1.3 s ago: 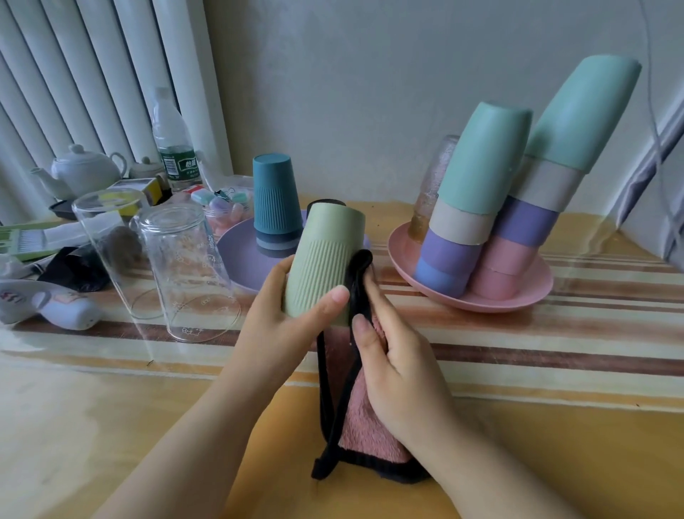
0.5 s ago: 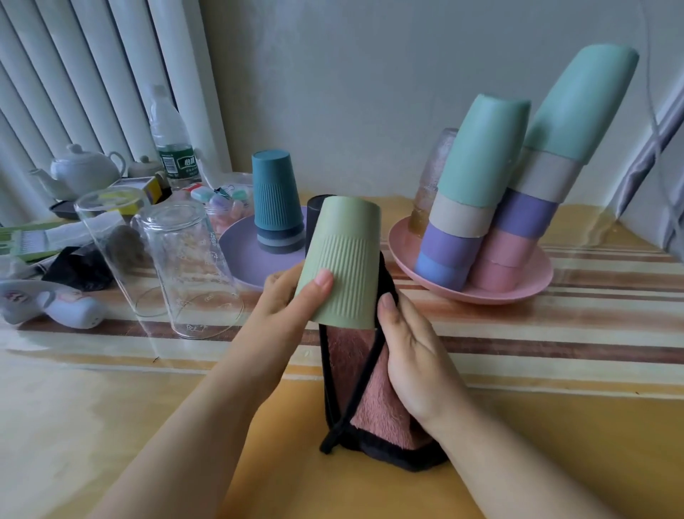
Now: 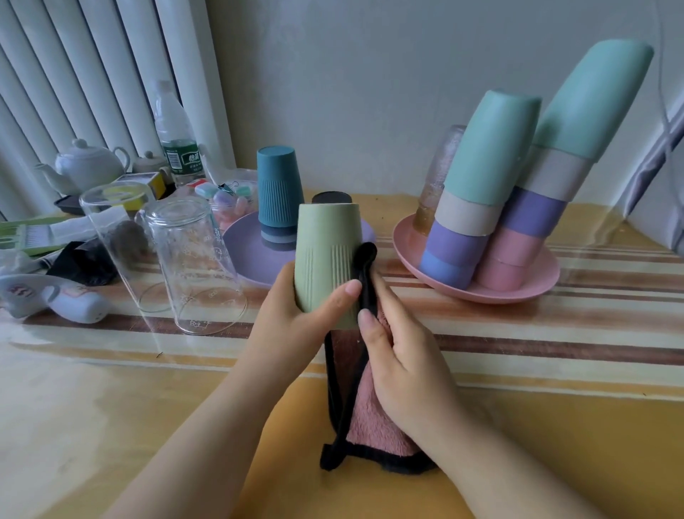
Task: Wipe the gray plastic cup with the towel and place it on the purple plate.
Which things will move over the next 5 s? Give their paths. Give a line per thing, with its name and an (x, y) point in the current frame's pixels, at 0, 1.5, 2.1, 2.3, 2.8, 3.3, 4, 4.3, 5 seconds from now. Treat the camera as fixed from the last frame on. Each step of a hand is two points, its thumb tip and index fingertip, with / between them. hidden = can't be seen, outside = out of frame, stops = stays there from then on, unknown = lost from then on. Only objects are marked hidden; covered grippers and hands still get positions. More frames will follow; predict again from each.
pale green ribbed plastic cup: (328, 260) (358, 273) (341, 258) (345, 253) (374, 284) (350, 263) (376, 284) (378, 280) (338, 266)
pink towel with black trim: (366, 396) (377, 385) (373, 397) (373, 390) (390, 383) (374, 395) (392, 382) (393, 392) (367, 402)
left hand: (367, 285)/(338, 269) (378, 306)/(359, 276) (327, 274)/(344, 260) (314, 253)/(319, 249) (389, 313)/(377, 285) (335, 281)/(342, 262) (400, 321)/(381, 286) (381, 315)/(384, 282) (363, 293)/(342, 266)
right hand: (360, 311)/(360, 254) (393, 293)/(386, 249) (377, 299)/(351, 273) (380, 299)/(364, 301) (411, 276)/(408, 239) (384, 296)/(353, 275) (418, 279)/(418, 235) (426, 280)/(389, 253) (366, 305)/(364, 251)

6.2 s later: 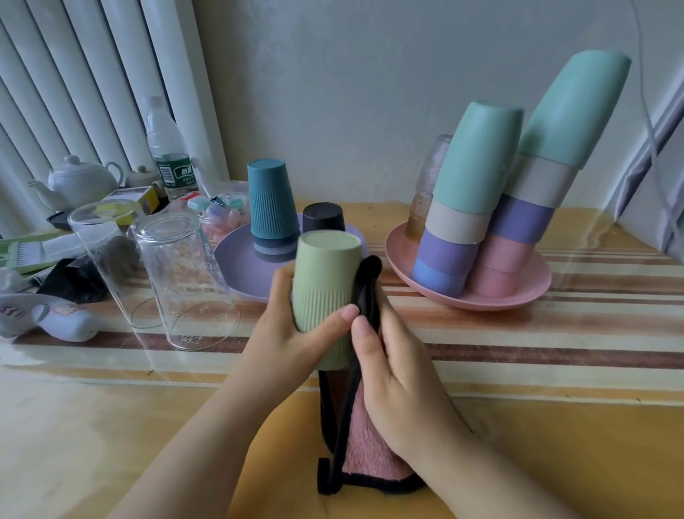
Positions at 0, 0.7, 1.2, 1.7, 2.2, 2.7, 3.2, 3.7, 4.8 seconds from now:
pale green ribbed plastic cup: (325, 293) (343, 291) (367, 306) (326, 289) (271, 198) (266, 135) (273, 187) stops
dark gray ribbed plastic cup: (323, 219) (323, 219) (323, 219) (323, 219) (323, 219) (323, 219) (323, 219) (341, 230) (321, 272)
pink towel with black trim: (361, 423) (374, 409) (386, 402) (372, 414) (368, 390) (367, 389) (367, 390) (368, 385) (364, 385)
left hand: (357, 312)/(326, 271) (331, 276)/(319, 277) (382, 330)/(377, 299) (340, 319)/(336, 277) (300, 211)/(283, 205) (282, 148)/(246, 135) (283, 200)/(248, 187) (347, 265)/(308, 241) (341, 308)/(348, 287)
right hand: (354, 317)/(349, 263) (389, 300)/(364, 290) (408, 293)/(401, 248) (365, 308)/(343, 303) (380, 323)/(363, 287) (376, 320)/(363, 288) (374, 322)/(362, 291) (376, 318)/(363, 290) (361, 300)/(364, 240)

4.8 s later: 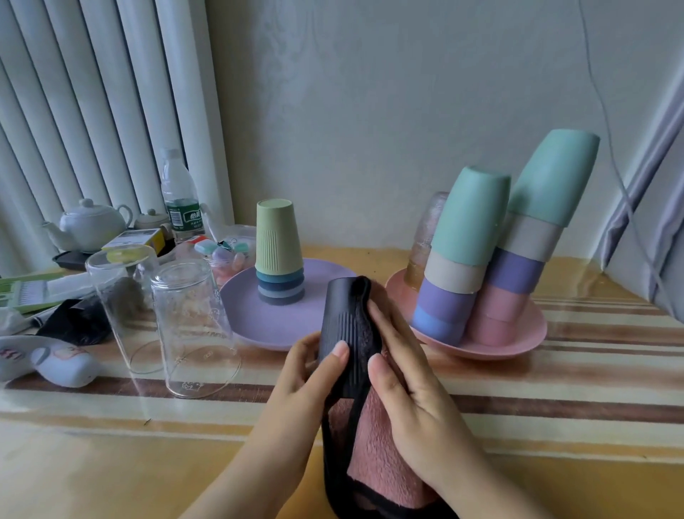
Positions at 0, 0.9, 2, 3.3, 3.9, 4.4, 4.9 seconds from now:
dark gray ribbed plastic cup: (344, 332) (375, 332) (350, 336) (350, 324) (371, 353) (359, 349) (348, 348)
pink towel with black trim: (372, 439) (387, 434) (367, 452) (375, 445) (395, 448) (384, 466) (388, 452)
left hand: (348, 358)/(353, 336) (353, 354)/(363, 318) (329, 342)/(344, 324) (328, 345)/(338, 325) (389, 388)/(379, 333) (356, 379)/(356, 328) (360, 377)/(351, 339)
right hand: (369, 351)/(371, 292) (417, 337)/(398, 305) (387, 361)/(359, 342) (394, 346)/(374, 339) (412, 331)/(401, 315) (402, 341)/(360, 329) (380, 368)/(365, 349)

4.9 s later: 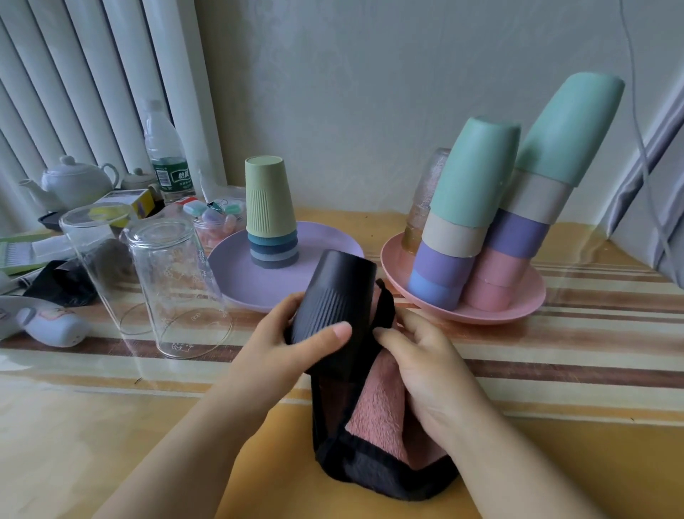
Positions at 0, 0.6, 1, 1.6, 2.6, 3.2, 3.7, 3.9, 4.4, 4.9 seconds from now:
dark gray ribbed plastic cup: (335, 310) (304, 289) (308, 299) (302, 286) (385, 342) (335, 298) (360, 330) (379, 340) (335, 297) (373, 322)
pink towel with black trim: (376, 412) (392, 396) (398, 398) (421, 305) (426, 409) (406, 405) (388, 402) (412, 402) (382, 413) (398, 405)
left hand: (347, 340)/(341, 302) (305, 297)/(323, 292) (312, 303)/(323, 299) (306, 296)/(323, 289) (388, 363)/(391, 296) (333, 301)/(330, 275) (380, 346)/(363, 293) (379, 351)/(380, 297) (331, 295)/(314, 275) (383, 363)/(370, 299)
right hand: (372, 331)/(356, 312) (370, 333)/(380, 341) (414, 361)/(421, 313) (456, 211)/(438, 223) (413, 296)/(376, 272) unknown

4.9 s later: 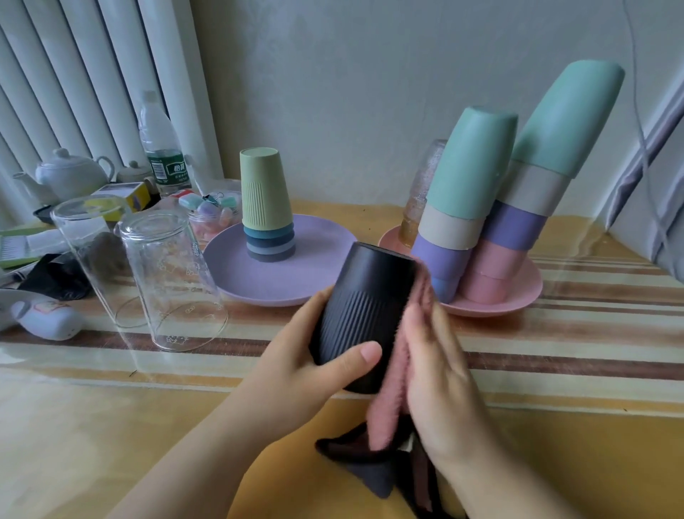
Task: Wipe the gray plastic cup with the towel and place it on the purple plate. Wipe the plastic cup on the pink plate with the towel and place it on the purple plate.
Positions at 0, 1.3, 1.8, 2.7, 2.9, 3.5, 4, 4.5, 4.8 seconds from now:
dark gray ribbed plastic cup: (364, 314) (347, 368) (257, 198) (266, 158) (267, 178) stops
smooth mint green plastic cup: (472, 164) (472, 164) (472, 164) (472, 164) (472, 164) (472, 164) (479, 157) (497, 96) (459, 99)
pink towel with black trim: (391, 396) (396, 394) (371, 370) (367, 377) (368, 376) (413, 350) (408, 356) (404, 352) (403, 353)
left hand: (376, 354)/(365, 291) (342, 378)/(363, 353) (293, 209)/(261, 192) (286, 168)/(246, 154) (286, 191)/(245, 178) (449, 208)/(408, 177) (500, 201)/(451, 171) (520, 147)/(470, 116) (476, 158)/(415, 104)
right hand: (410, 305)/(395, 261) (407, 303)/(379, 289) (390, 311)/(372, 309) (386, 317)/(363, 323) (390, 319)/(364, 327) (454, 294)/(441, 291) (448, 294)/(431, 287) (443, 297)/(428, 299) (441, 292)/(424, 305)

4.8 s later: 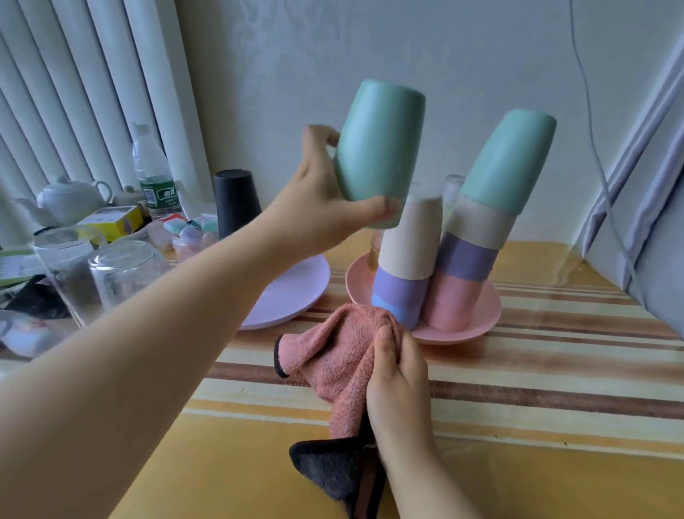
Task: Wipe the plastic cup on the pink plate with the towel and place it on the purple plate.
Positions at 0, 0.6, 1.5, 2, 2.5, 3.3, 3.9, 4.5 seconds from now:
smooth mint green plastic cup: (379, 151) (287, 340) (254, 325) (284, 367) (279, 342) (290, 366) (280, 378) (273, 374)
pink towel with black trim: (342, 380) (306, 435) (289, 433) (333, 453) (301, 441) (331, 445) (311, 438) (329, 449)
left hand: (398, 203)/(348, 153) (311, 381)/(305, 334) (278, 357)/(271, 315) (269, 382)/(321, 367) (298, 372)/(290, 327) (273, 371)/(300, 343) (294, 385)/(312, 361) (274, 367)/(308, 347)
right hand: (381, 322)/(366, 334) (308, 339)/(320, 290) (296, 359)/(302, 320) (350, 331)/(300, 332) (324, 339)/(317, 306) (343, 329)/(316, 323) (335, 342)/(331, 306) (340, 334)/(312, 339)

